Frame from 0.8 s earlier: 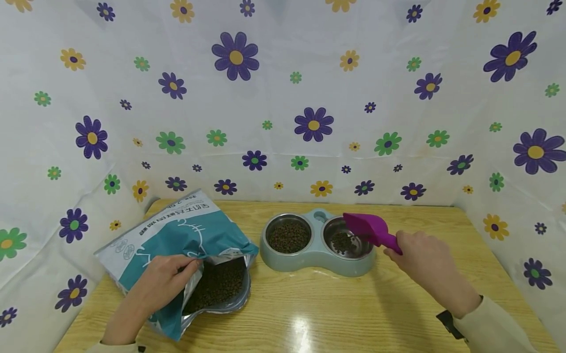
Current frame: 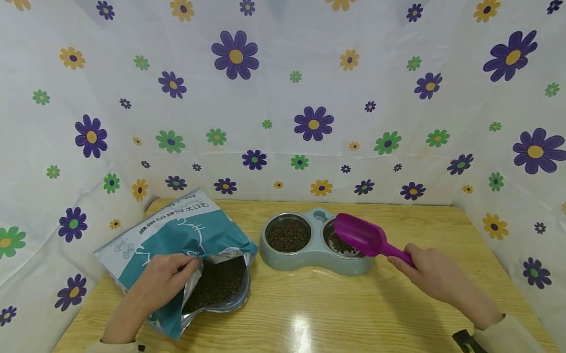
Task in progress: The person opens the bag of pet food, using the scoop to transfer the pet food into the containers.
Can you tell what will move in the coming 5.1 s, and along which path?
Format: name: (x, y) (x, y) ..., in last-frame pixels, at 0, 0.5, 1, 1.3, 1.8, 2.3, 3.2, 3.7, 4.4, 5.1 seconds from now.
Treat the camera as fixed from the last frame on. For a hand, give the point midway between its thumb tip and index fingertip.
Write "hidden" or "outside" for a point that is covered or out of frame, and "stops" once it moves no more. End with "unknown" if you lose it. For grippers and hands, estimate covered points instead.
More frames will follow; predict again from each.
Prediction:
purple plastic scoop: (367, 239) (324, 268) (295, 290) (280, 298) (263, 299) (255, 299) (229, 289) (227, 286) (242, 285) (292, 266)
left hand: (190, 265) (190, 265) (189, 265) (189, 265) (190, 266) (193, 265) (186, 248) stops
right hand: (381, 260) (348, 285) (323, 302) (308, 307) (287, 308) (276, 304) (247, 296) (249, 296) (269, 297) (315, 283)

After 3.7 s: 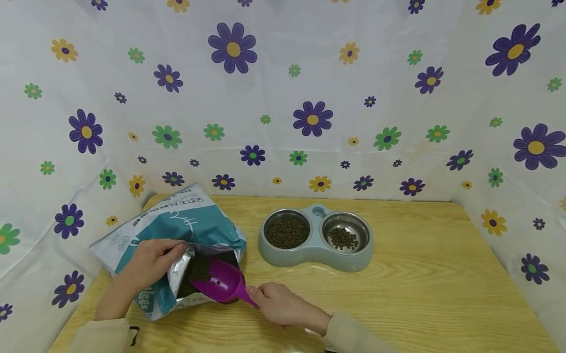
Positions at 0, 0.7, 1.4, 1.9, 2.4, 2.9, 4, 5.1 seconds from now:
purple plastic scoop: (225, 283) (241, 282) (290, 263) (344, 246) (368, 240) (369, 237) (365, 232) (376, 231)
right hand: (248, 293) (267, 294) (314, 280) (359, 266) (380, 257) (379, 253) (373, 251) (379, 251)

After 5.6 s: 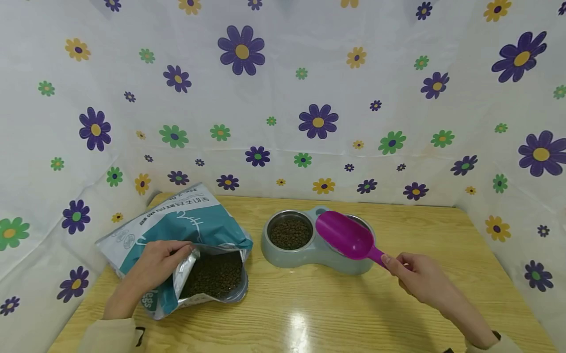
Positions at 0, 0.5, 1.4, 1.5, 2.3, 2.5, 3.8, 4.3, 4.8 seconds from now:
purple plastic scoop: (353, 241) (322, 268) (261, 295) (259, 295) (238, 291) (234, 289) (239, 291) (243, 287) (257, 276)
right hand: (370, 261) (333, 286) (281, 308) (277, 308) (250, 291) (247, 290) (259, 301) (263, 298) (278, 292)

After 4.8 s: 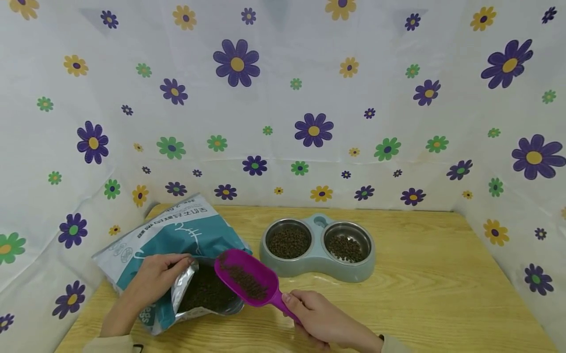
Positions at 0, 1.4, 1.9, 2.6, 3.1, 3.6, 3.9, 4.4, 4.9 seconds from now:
purple plastic scoop: (256, 285) (366, 242) (366, 240) (362, 238) (364, 232) (366, 230) (365, 230) (369, 227) (330, 252)
right hand: (277, 301) (367, 259) (368, 258) (366, 261) (366, 258) (366, 255) (367, 255) (365, 251) (341, 273)

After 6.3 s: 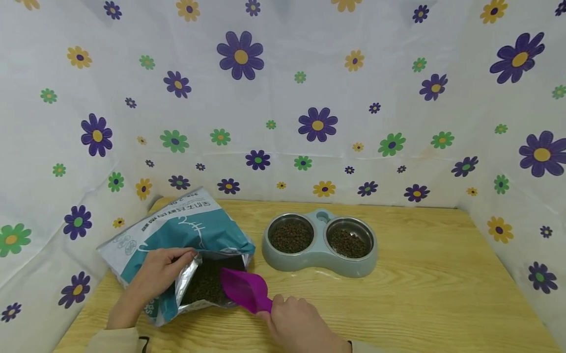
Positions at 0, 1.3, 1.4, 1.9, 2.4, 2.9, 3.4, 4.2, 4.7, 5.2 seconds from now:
purple plastic scoop: (249, 292) (234, 289) (233, 288) (231, 287) (237, 292) (242, 282) (249, 266) (303, 249) (361, 240) (370, 240)
right hand: (263, 308) (249, 292) (249, 293) (250, 296) (259, 300) (267, 295) (275, 284) (321, 267) (371, 259) (379, 253)

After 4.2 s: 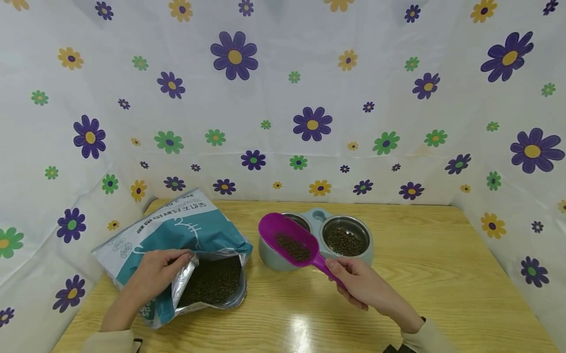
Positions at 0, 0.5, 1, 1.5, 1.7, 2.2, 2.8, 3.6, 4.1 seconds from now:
purple plastic scoop: (299, 248) (356, 239) (366, 239) (365, 234) (366, 234) (372, 233) (357, 231) (266, 295) (255, 297)
right hand: (317, 266) (366, 257) (374, 251) (374, 247) (374, 247) (379, 248) (370, 254) (291, 303) (276, 301)

